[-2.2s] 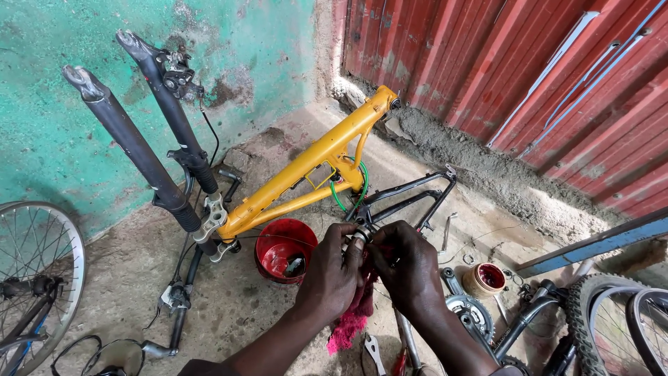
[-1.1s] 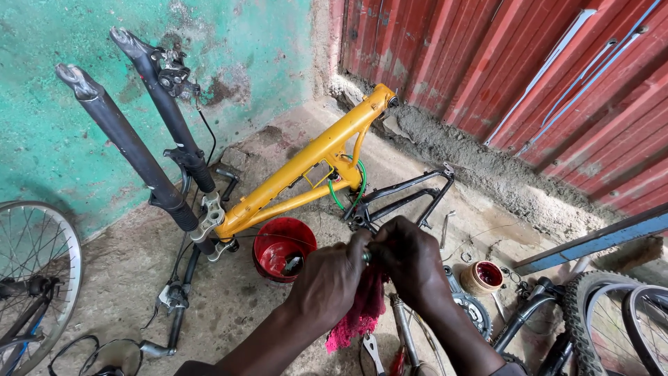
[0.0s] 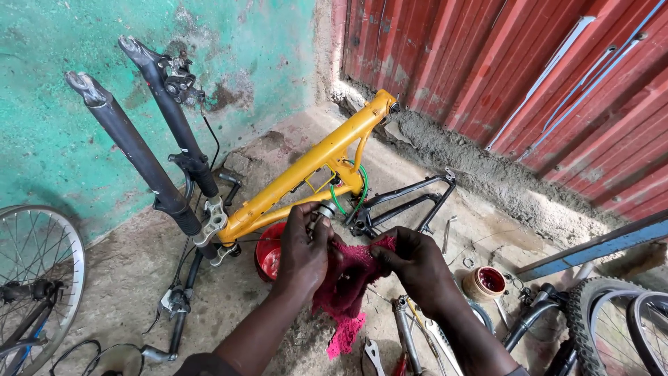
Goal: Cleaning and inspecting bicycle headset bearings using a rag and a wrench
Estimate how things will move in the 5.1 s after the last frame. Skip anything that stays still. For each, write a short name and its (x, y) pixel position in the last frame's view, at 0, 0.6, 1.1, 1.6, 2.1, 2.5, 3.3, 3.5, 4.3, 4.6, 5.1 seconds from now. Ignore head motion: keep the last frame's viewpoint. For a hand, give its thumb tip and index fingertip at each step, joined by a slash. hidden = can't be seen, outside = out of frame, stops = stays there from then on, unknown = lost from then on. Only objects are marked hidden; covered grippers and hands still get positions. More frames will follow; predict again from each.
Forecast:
silver metal spindle with bearing: (320, 215) (353, 242) (356, 248) (359, 251) (362, 260) (360, 259) (356, 268) (366, 277) (362, 261) (361, 255) (359, 245)
dark red rag: (351, 274) (372, 288) (365, 298) (369, 294) (369, 293) (372, 294) (365, 302) (369, 311) (367, 296) (376, 306) (386, 270)
left hand: (329, 223)/(323, 208) (355, 247)/(347, 229) (359, 249)/(354, 243) (359, 256)/(350, 241) (358, 262)/(355, 249) (366, 265)/(353, 248) (365, 270)/(356, 273) (364, 276)/(357, 276) (363, 264)/(357, 255) (364, 278)/(375, 275) (350, 246)/(348, 245)
right hand: (377, 253)/(373, 250) (374, 261)/(376, 251) (377, 266)/(379, 254) (378, 259)/(380, 253) (376, 258)/(379, 253) (375, 248)/(381, 251) (374, 256)/(374, 253) (376, 260)/(376, 257) (377, 254)/(379, 248) (380, 245)/(385, 243) (402, 225)/(406, 223)

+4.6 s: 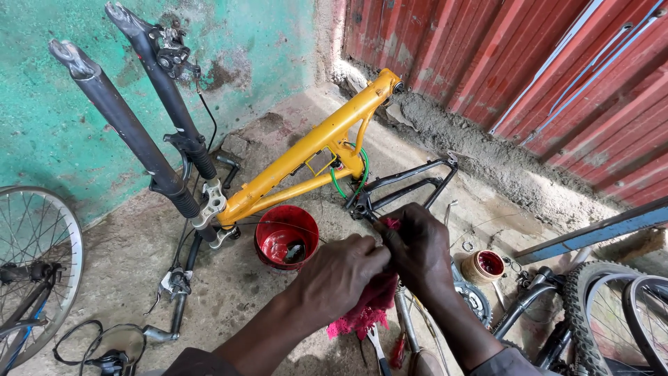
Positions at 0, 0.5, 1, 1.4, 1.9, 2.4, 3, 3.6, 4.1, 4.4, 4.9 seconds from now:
silver metal spindle with bearing: (362, 239) (360, 228) (358, 218) (353, 223) (358, 232) (357, 230) (362, 241) (358, 243) (362, 244) (360, 245) (355, 243)
dark red rag: (378, 290) (388, 254) (387, 255) (367, 265) (370, 279) (372, 273) (371, 284) stops
left hand: (366, 262)/(376, 259) (351, 230)/(349, 229) (347, 221)/(353, 237) (343, 218)/(353, 237) (349, 225)/(370, 247) (348, 224)/(368, 245) (357, 228)/(373, 255) (370, 248)/(354, 249) (366, 253)/(354, 241) (359, 235)/(360, 247) (364, 245)/(352, 241)
right hand: (383, 229)/(387, 227) (405, 208)/(409, 206) (402, 212)/(404, 208) (387, 236)/(385, 226) (385, 242)/(380, 229) (385, 238)/(381, 230) (380, 243)/(382, 231) stops

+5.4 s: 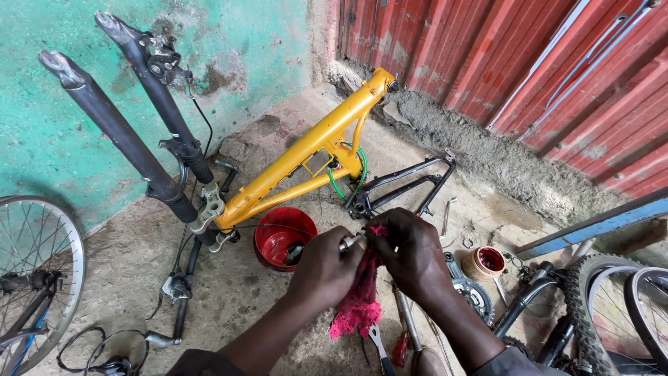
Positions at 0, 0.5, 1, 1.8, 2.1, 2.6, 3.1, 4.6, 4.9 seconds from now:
silver metal spindle with bearing: (351, 242) (345, 248) (358, 244) (356, 237) (356, 239) (357, 241) (365, 257) (341, 207) (335, 203)
dark red rag: (363, 282) (364, 281) (363, 279) (364, 278) (363, 284) (369, 284) (369, 290) (345, 303) (343, 296)
left hand: (360, 245)/(353, 256) (355, 246)/(349, 248) (351, 251)/(355, 237) (362, 244)/(357, 238) (362, 252)/(367, 247) (355, 241)/(357, 252) (355, 264)/(355, 269) (347, 219)/(338, 219) (336, 211)/(325, 203)
right hand: (378, 245)/(374, 231) (376, 248)/(371, 233) (376, 243)/(372, 237) (380, 241)/(375, 230) (384, 244)/(379, 230) (377, 246)/(374, 228) (374, 248)/(372, 234) (350, 295)/(337, 283) (354, 282)/(339, 267)

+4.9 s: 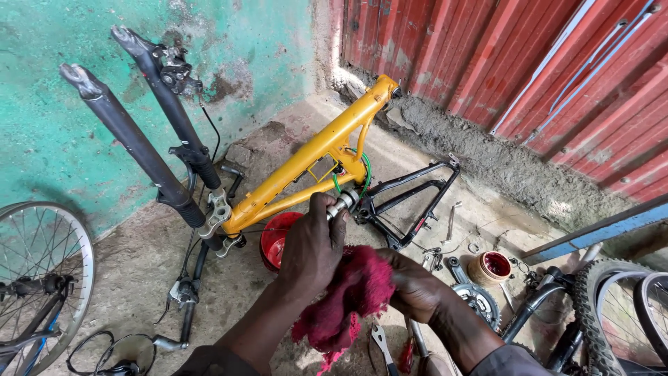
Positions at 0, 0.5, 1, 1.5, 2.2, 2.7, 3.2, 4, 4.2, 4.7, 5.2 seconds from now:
silver metal spindle with bearing: (341, 205) (354, 215) (358, 221) (372, 233) (367, 228) (349, 217) (340, 215) (321, 193) (326, 194) (365, 220) (373, 226)
dark red rag: (349, 296) (385, 242) (364, 272) (371, 273) (380, 258) (375, 254) (361, 264) (343, 280) (349, 288) (390, 244) (377, 259)
left hand: (342, 212)/(331, 204) (356, 220)/(358, 208) (361, 221)/(357, 215) (380, 242)/(378, 233) (363, 232)/(371, 220) (326, 208)/(341, 214) (317, 199)/(331, 214) (298, 176)/(313, 190) (306, 178)/(318, 191) (361, 215)/(360, 211) (375, 228)/(378, 223)
right hand: (360, 282)/(345, 267) (390, 222)/(387, 202) (371, 232)/(360, 221) (381, 228)/(376, 229) (398, 226)/(381, 221) (385, 222)/(379, 216) (389, 227)/(380, 219) (350, 289)/(328, 271) (353, 290)/(333, 262) (372, 245)/(364, 221) (391, 229)/(382, 217)

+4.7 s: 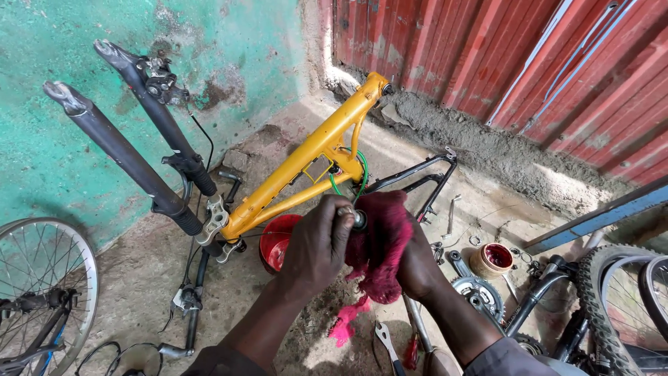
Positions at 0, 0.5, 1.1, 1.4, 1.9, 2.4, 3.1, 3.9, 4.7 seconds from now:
silver metal spindle with bearing: (355, 218) (363, 225) (357, 220) (354, 218) (350, 224) (351, 225) (340, 237) (345, 221) (342, 220)
dark red rag: (382, 241) (370, 257) (374, 256) (384, 240) (366, 259) (368, 257) (378, 246) (357, 264) (370, 254)
left hand: (349, 214)/(350, 210) (365, 227)/(369, 221) (369, 232)/(373, 229) (343, 219)/(353, 212) (342, 211)/(353, 213) (348, 211)/(355, 217) (345, 210)/(341, 217) (341, 209)/(350, 215) (333, 202)/(344, 200)
right hand: (364, 243)/(355, 220) (383, 226)/(373, 215) (376, 220)/(371, 212) (382, 216)/(372, 211) (357, 253)/(357, 222) (359, 254)/(359, 233) (354, 247)/(357, 225) (360, 257)/(352, 242) (363, 248)/(362, 227)

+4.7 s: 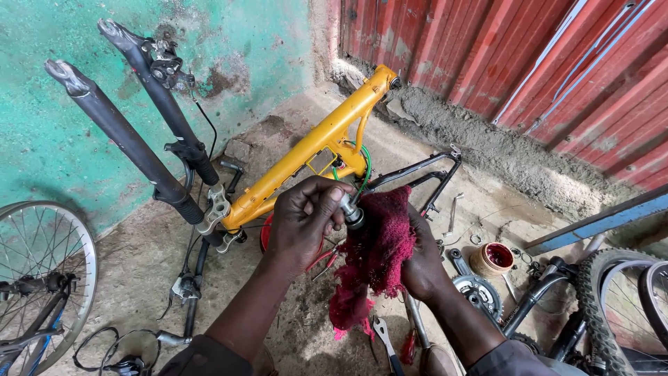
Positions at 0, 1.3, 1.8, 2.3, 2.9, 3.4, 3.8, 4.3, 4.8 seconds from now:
silver metal spindle with bearing: (350, 210) (362, 217) (371, 225) (362, 214) (349, 210) (380, 231) (356, 210) (348, 208) (360, 217)
left hand: (341, 192)/(352, 191) (370, 217)/(368, 210) (381, 227)/(376, 218) (369, 215)/(364, 209) (362, 212)/(357, 208) (386, 235)/(381, 229) (349, 203)/(348, 203) (355, 205)/(352, 203) (367, 219)/(362, 215)
right hand: (370, 240)/(369, 218) (375, 221)/(368, 206) (383, 219)/(372, 211) (371, 230)/(368, 205) (369, 223)/(367, 204) (387, 207)/(386, 210) (389, 210)/(378, 197) (369, 227)/(366, 207) (376, 219)/(365, 209)

